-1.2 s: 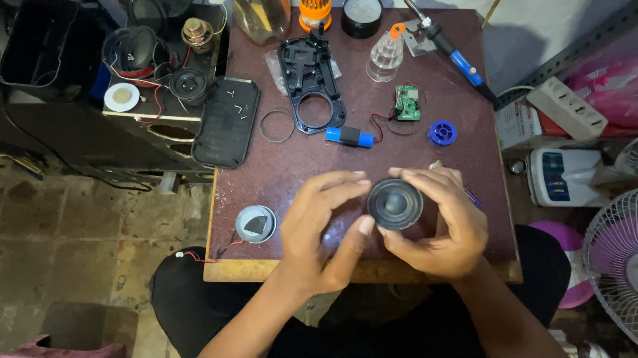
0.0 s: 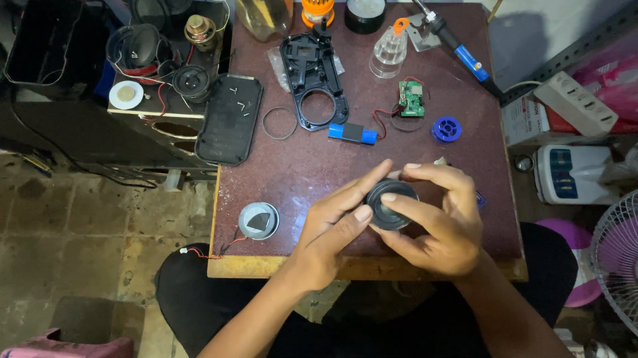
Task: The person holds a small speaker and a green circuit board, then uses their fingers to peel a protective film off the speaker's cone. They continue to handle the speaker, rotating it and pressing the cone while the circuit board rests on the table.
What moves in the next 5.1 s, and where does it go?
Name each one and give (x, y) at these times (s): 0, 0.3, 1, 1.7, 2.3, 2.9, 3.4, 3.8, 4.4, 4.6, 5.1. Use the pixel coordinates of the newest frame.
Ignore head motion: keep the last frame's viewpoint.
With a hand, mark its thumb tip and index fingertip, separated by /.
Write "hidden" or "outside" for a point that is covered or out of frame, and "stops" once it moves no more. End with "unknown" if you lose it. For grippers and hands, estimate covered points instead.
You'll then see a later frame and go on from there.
small round black speaker: (392, 204) (391, 205) (386, 206) (384, 212) (385, 216) (383, 214) (382, 212) (384, 211) (377, 208) stops
left hand: (369, 210)/(389, 166) (367, 208)/(389, 167) (365, 210)/(390, 167) (352, 193)/(390, 170) (343, 191)/(393, 177) (344, 188)/(390, 174) (340, 186)/(388, 173) (367, 211)/(390, 172) (363, 220)/(385, 168) stops
right hand: (378, 219)/(392, 199) (373, 220)/(390, 201) (371, 226)/(419, 175) (361, 223)/(381, 190) (364, 234)/(384, 196) (362, 234)/(381, 196) (364, 233)/(376, 209) (365, 233)/(375, 209) (368, 231)/(377, 197) (367, 232)/(375, 200) (367, 230)/(395, 174)

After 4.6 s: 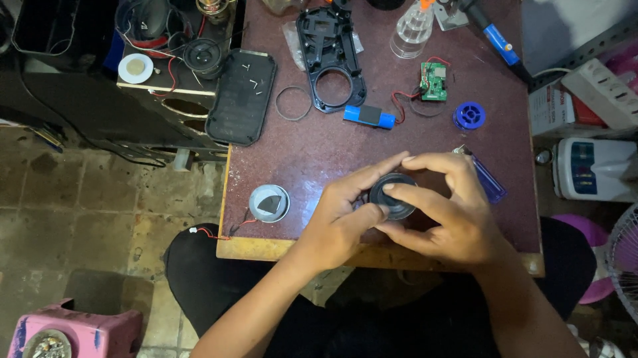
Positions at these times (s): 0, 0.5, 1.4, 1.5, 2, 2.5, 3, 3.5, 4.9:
small round black speaker: (395, 196) (394, 192) (399, 186) (399, 186) (398, 191) (396, 191) (402, 204) (424, 192) (450, 184)
left hand: (380, 211)/(406, 155) (378, 211)/(402, 150) (390, 207)/(405, 144) (390, 207)/(407, 144) (386, 212)/(411, 150) (373, 211)/(406, 147) (372, 216)/(411, 153) (387, 191)/(405, 155) (400, 217)/(419, 178)
right hand: (381, 220)/(392, 187) (382, 218)/(416, 160) (391, 211)/(418, 187) (390, 209)/(418, 188) (393, 216)/(408, 203) (391, 222)/(429, 182) (388, 217)/(407, 170) (395, 202)/(440, 169) (439, 202)/(436, 182)

